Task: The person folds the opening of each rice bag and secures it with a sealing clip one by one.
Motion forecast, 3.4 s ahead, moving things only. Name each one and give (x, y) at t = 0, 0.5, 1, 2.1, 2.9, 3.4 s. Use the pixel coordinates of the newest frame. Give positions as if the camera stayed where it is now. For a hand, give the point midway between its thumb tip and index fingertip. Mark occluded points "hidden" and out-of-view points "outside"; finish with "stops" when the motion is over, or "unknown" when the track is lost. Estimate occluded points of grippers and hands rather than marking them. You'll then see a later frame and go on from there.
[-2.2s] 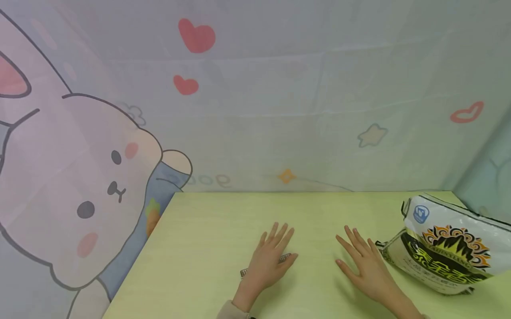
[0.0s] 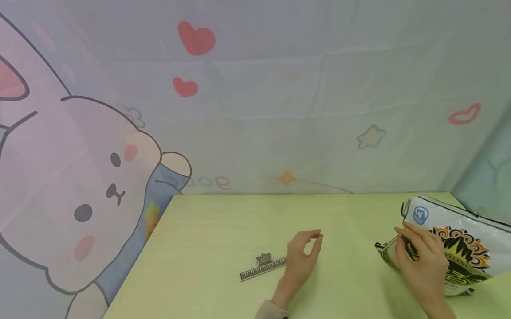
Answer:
left hand: (316, 231) (330, 235) (343, 233) (362, 216) (382, 209) (391, 209)
right hand: (387, 226) (398, 220) (401, 216) (412, 205) (415, 200) (419, 197)

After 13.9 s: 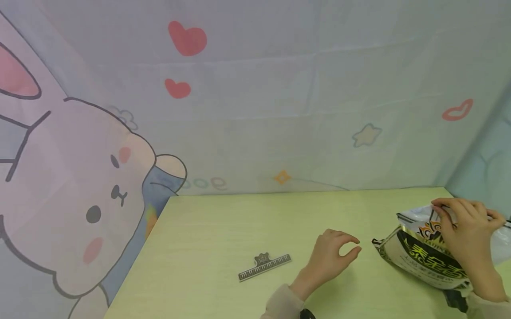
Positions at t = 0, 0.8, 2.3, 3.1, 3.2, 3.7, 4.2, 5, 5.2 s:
left hand: (352, 240) (335, 247) (293, 247) (274, 250) (273, 251) (266, 252) (262, 251) (261, 256) (261, 257)

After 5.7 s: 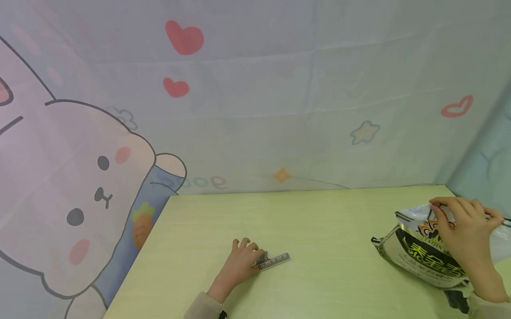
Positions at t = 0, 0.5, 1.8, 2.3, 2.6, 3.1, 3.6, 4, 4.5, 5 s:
piano-key patterned sealing clip: (264, 263) (264, 264) (266, 266) (266, 266) (267, 266) (266, 264) (263, 262) (264, 258) (269, 251) (274, 244)
left hand: (259, 257) (260, 257) (262, 255) (263, 256) (263, 257) (263, 257) (261, 256) (263, 252) (269, 248) (271, 243)

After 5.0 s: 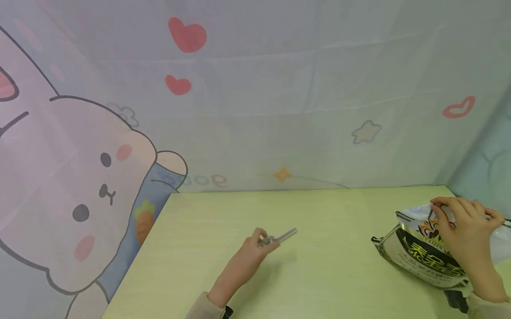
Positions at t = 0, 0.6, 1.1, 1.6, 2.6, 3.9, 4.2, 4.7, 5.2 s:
piano-key patterned sealing clip: (274, 242) (281, 234) (288, 232) (301, 230) (320, 225) (353, 213) (360, 210) (365, 208) (369, 207)
left hand: (271, 241) (277, 236) (284, 231) (295, 225) (311, 220) (338, 207) (343, 204) (348, 201) (352, 200)

